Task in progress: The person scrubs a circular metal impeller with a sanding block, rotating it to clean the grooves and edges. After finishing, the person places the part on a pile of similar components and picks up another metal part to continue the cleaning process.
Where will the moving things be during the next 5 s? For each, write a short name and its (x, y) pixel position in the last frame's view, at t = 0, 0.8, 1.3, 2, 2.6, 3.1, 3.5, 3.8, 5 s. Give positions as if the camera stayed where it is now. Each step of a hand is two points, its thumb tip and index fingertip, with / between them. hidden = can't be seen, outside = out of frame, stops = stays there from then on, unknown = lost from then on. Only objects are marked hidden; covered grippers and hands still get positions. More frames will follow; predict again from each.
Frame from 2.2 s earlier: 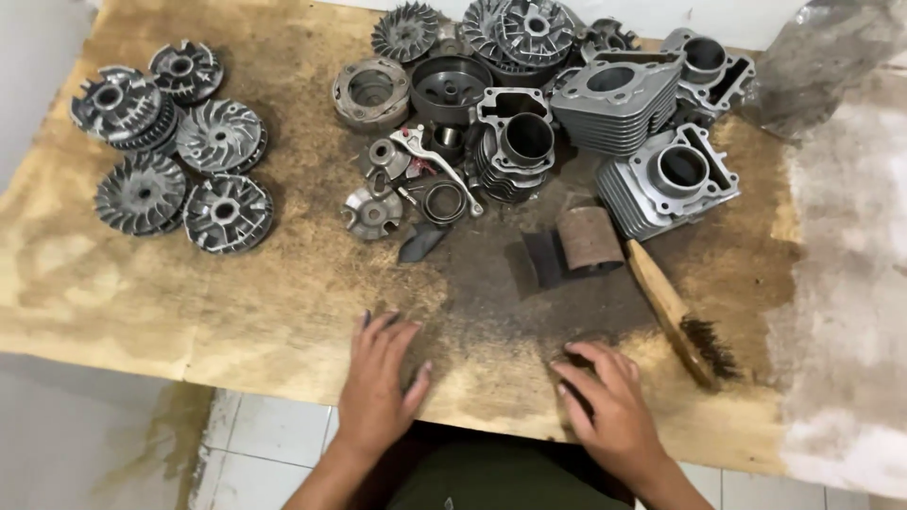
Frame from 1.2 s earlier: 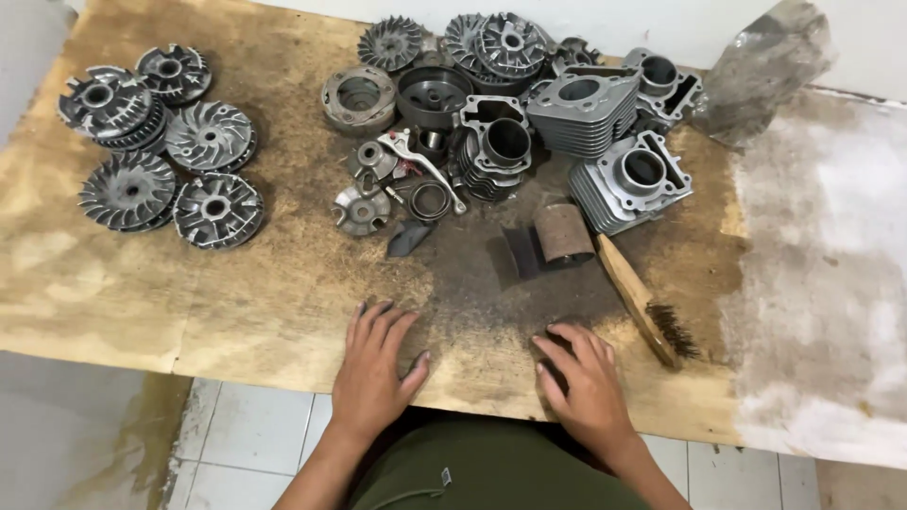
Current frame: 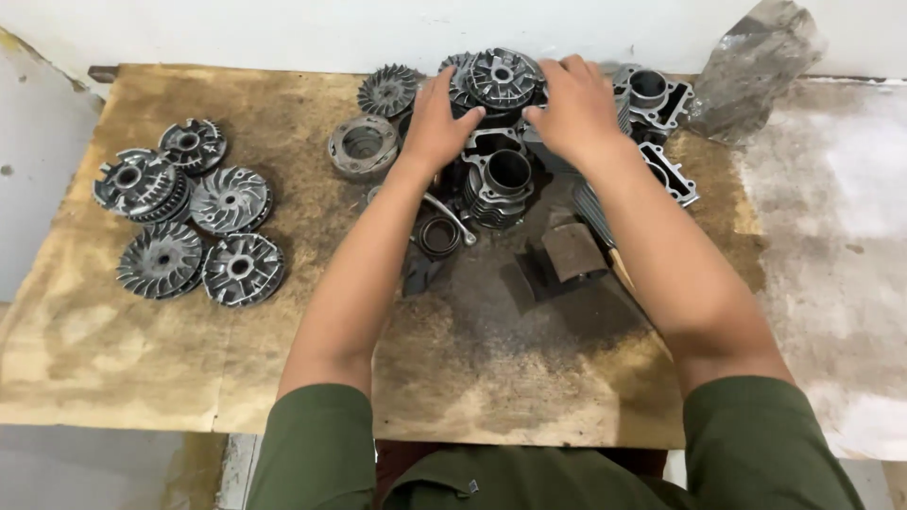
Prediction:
round ribbed metal impeller: (503, 78) (494, 80) (488, 56) (489, 333) (444, 318) (450, 288) (450, 302) (441, 296) (442, 287)
brown and black sandpaper roll: (563, 259) (563, 259) (563, 259) (563, 259) (563, 259) (581, 253) (539, 253) (520, 279) (519, 272)
left hand: (478, 113)/(451, 67) (489, 125)/(471, 48) (485, 104)/(457, 22) (479, 423)/(444, 262) (420, 353)/(427, 259) (402, 261)/(454, 239) (405, 262)/(462, 259) (397, 254)/(453, 257) (385, 246)/(451, 249)
right hand: (533, 112)/(546, 61) (508, 124)/(526, 85) (503, 99)/(515, 18) (516, 380)/(538, 279) (509, 333)/(517, 271) (535, 302)/(520, 267) (515, 317)/(479, 304) (508, 370)/(473, 352) (510, 353)/(469, 340)

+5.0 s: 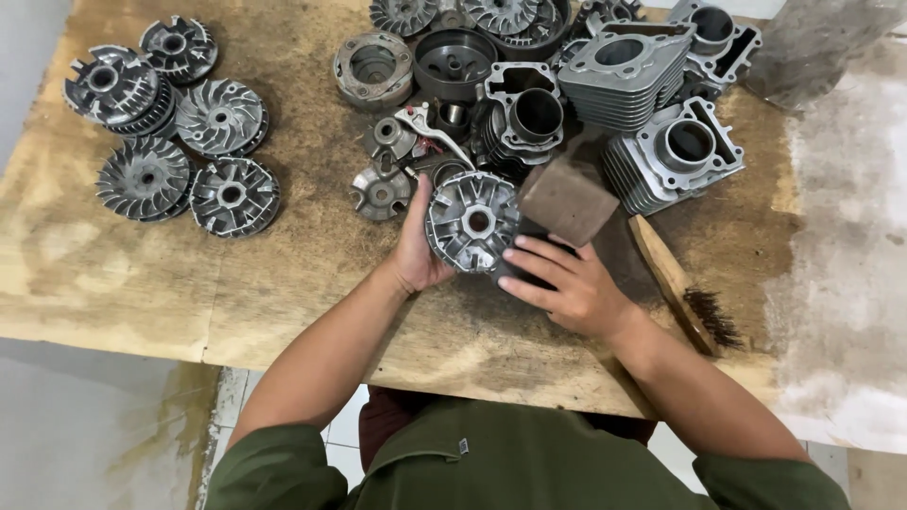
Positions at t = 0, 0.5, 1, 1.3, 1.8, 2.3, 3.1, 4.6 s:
brown and black sandpaper roll: (561, 213) (581, 198) (585, 195) (587, 193) (575, 204) (591, 198) (572, 214) (596, 200)
left hand: (419, 172)/(487, 183) (432, 175)/(498, 187) (439, 177)/(497, 191) (448, 181)/(498, 194) (429, 174)/(488, 178) (424, 169)/(496, 176) (445, 177)/(502, 186) (436, 177)/(492, 181)
right hand: (543, 295)/(500, 279) (539, 262)/(509, 253) (542, 268)/(512, 264) (544, 260)/(513, 256) (540, 274)/(511, 265) (538, 263)/(509, 251) (542, 273)/(501, 269) (550, 259)/(513, 245)

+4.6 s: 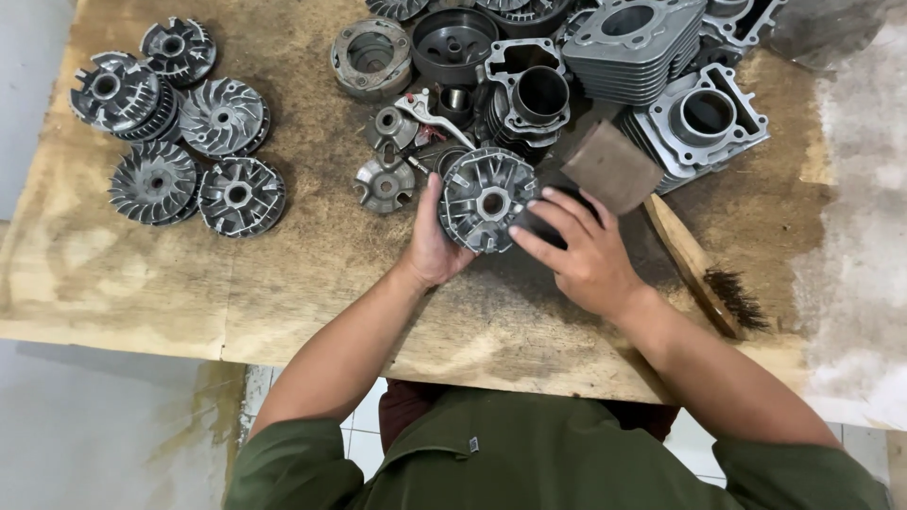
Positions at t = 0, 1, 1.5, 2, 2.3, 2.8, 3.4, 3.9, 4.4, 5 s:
brown and black sandpaper roll: (598, 177) (596, 169) (584, 181) (600, 172) (621, 168) (600, 168) (593, 183) (569, 204) (596, 186) (578, 204)
left hand: (430, 163)/(489, 163) (435, 158)/(491, 164) (434, 166)/(498, 172) (433, 165)/(500, 171) (430, 166)/(498, 169) (431, 166)/(497, 167) (438, 166)/(491, 168) (444, 164)/(501, 170) (437, 157)/(505, 168) (446, 173)/(494, 176)
right hand: (552, 242)/(513, 229) (556, 235)/(516, 231) (544, 256)/(510, 245) (553, 239)/(518, 231) (576, 221)/(536, 210) (556, 245)/(522, 235) (557, 240)/(519, 232) (546, 304)/(502, 274) (545, 265)/(513, 246) (548, 265)/(509, 253)

